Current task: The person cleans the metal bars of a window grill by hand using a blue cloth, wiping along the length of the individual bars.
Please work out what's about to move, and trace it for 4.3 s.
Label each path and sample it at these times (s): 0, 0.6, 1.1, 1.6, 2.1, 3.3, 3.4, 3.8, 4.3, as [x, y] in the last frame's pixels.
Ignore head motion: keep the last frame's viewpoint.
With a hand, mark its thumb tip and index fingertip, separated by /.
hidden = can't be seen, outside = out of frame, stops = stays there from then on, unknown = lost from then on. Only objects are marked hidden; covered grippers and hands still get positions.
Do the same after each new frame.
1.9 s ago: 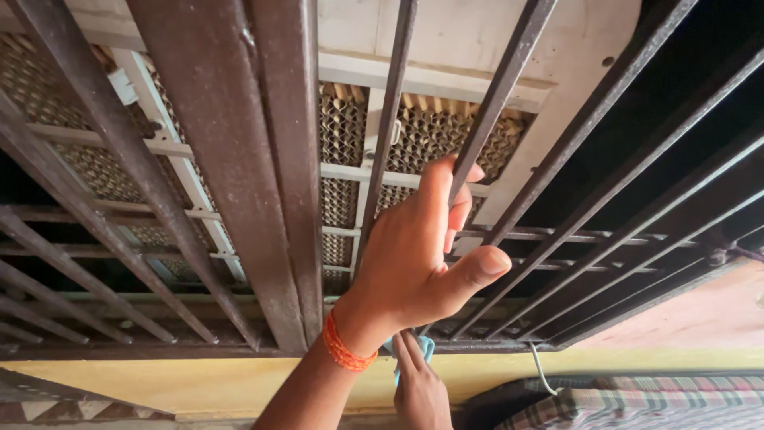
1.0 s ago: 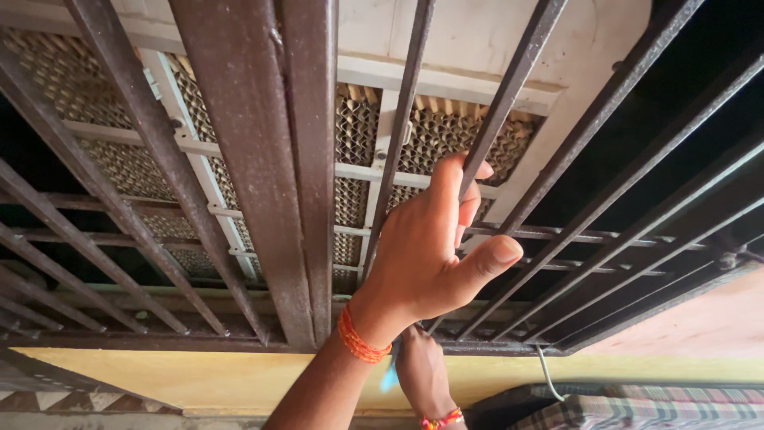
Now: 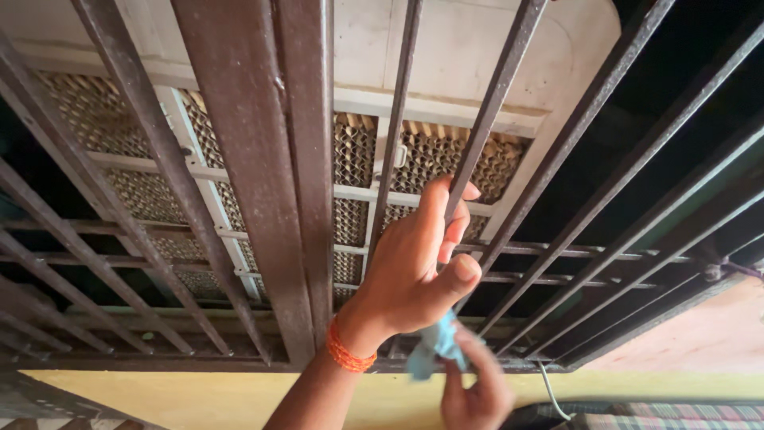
blue cloth: [437, 344] [486, 317] [482, 302] [487, 305] [487, 312] [438, 262] [506, 298] [498, 335] [501, 275]
left hand: [471, 267]/[470, 195] [476, 281]/[473, 202] [480, 282]/[471, 196] [480, 278]/[470, 194] [483, 274]/[470, 196] [463, 272]/[470, 194] [462, 274]/[470, 199] [460, 278]/[476, 200] [470, 278]/[477, 196]
right hand: [450, 355]/[460, 338] [453, 322]/[451, 284] [440, 300]/[436, 267] [443, 302]/[435, 273] [451, 314]/[443, 281] [451, 284]/[443, 237] [460, 303]/[453, 249] [497, 354]/[503, 316] [457, 290]/[460, 277]

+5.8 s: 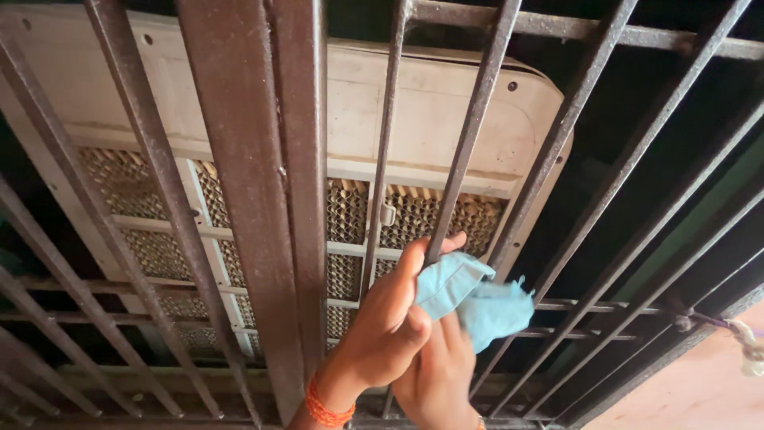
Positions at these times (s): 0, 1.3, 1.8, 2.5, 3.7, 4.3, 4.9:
blue cloth: [475, 299] [450, 276] [442, 268] [427, 305] [413, 322] [395, 365] [387, 359]
left hand: [419, 318]/[448, 238] [425, 280]/[421, 256] [418, 289]/[413, 252] [409, 328]/[419, 303] [389, 339]/[399, 315] [379, 384]/[387, 359] [401, 385]/[396, 355]
right hand: [411, 328]/[415, 294] [512, 356]/[543, 324] [565, 232]/[561, 207] [532, 246]/[558, 210] [516, 249]/[550, 223] stops

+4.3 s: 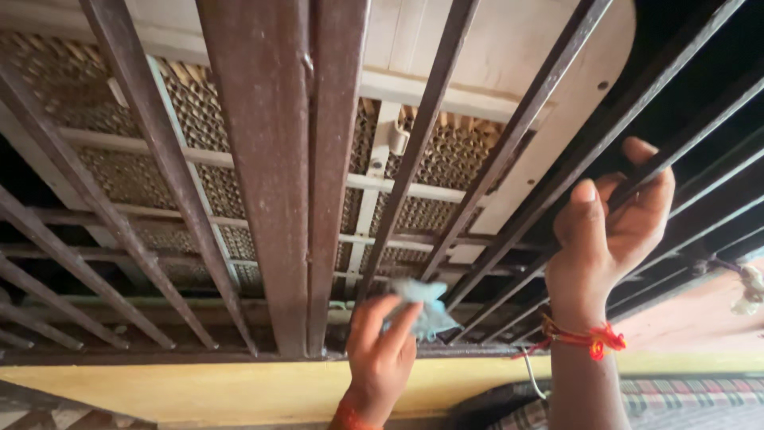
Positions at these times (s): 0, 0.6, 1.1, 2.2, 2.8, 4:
blue cloth: [421, 308] [409, 301] [409, 298] [385, 335] [402, 341] [415, 341]
left hand: [402, 327]/[415, 302] [424, 326]/[419, 297] [439, 324]/[423, 288] [384, 356]/[387, 339] [404, 379]/[401, 345] [425, 379]/[407, 317]

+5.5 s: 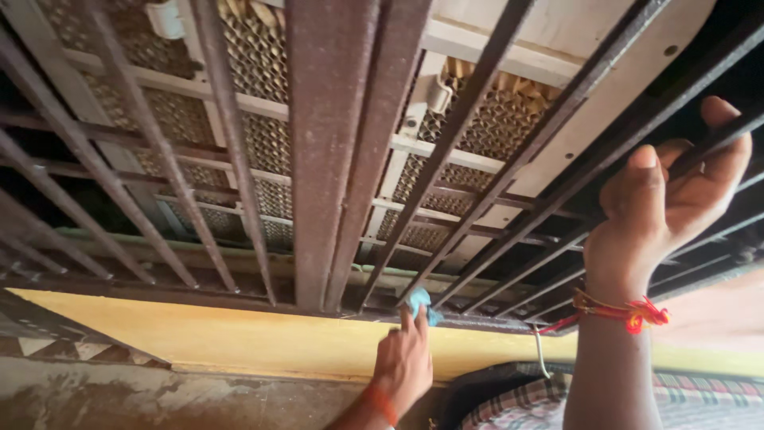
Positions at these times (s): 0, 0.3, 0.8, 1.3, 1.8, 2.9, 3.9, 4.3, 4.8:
blue cloth: [419, 305] [378, 346] [387, 284] [388, 295] [387, 291] [387, 291] [355, 316] [368, 333] [368, 306]
left hand: [424, 358]/[414, 307] [401, 401]/[383, 338] [394, 329]/[387, 279] [383, 338]/[388, 296] [384, 336]/[388, 287] [382, 339]/[384, 288] [366, 320]/[337, 304] [363, 341]/[353, 324] [384, 325]/[354, 298]
right hand: [643, 147]/[707, 118] [639, 150]/[699, 116] [645, 149]/[704, 116] [646, 148]/[709, 114] [645, 148]/[702, 114] [643, 150]/[701, 118] [635, 156]/[702, 122] [647, 153]/[694, 124] [652, 152]/[690, 128]

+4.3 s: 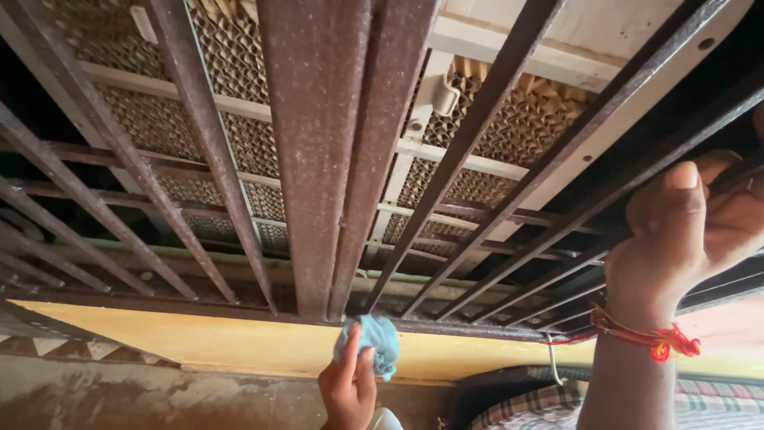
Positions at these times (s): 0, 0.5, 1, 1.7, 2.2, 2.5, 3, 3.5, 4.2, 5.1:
blue cloth: [374, 343] [375, 317] [390, 309] [389, 309] [392, 308] [402, 294] [399, 295] [402, 298] [397, 288] [427, 264]
left hand: [369, 352]/[358, 333] [390, 336]/[360, 307] [378, 309]/[366, 284] [377, 316]/[369, 290] [380, 310]/[373, 293] [388, 290]/[382, 274] [388, 297]/[383, 269] [393, 291]/[389, 275] [382, 299]/[393, 260] [410, 265]/[399, 234]
right hand: [685, 168]/[739, 135] [691, 168]/[734, 140] [695, 165]/[759, 130] [698, 164]/outside [689, 169]/outside [688, 170]/[757, 130] [695, 167]/outside stops

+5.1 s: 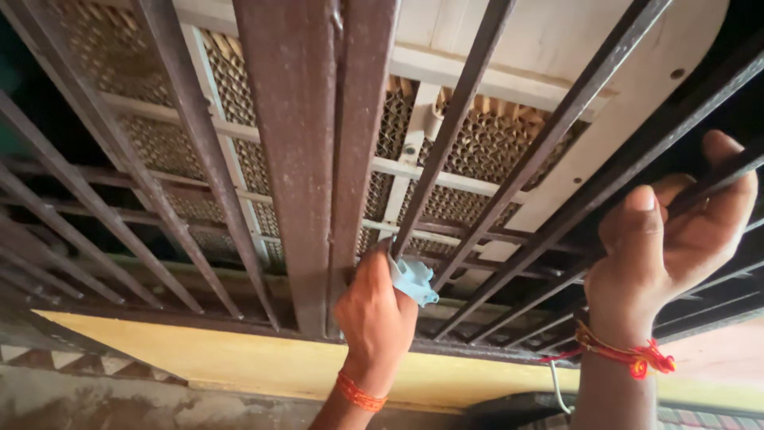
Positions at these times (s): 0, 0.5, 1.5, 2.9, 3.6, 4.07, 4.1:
blue cloth: [412, 279] [424, 266] [418, 273] [411, 237] [409, 239] [399, 268] [396, 271]
left hand: [396, 281]/[385, 250] [402, 263]/[392, 233] [393, 267]/[390, 228] [468, 238]/[450, 210] [468, 249]/[448, 218] [429, 264]/[410, 226] [421, 269]/[403, 229]

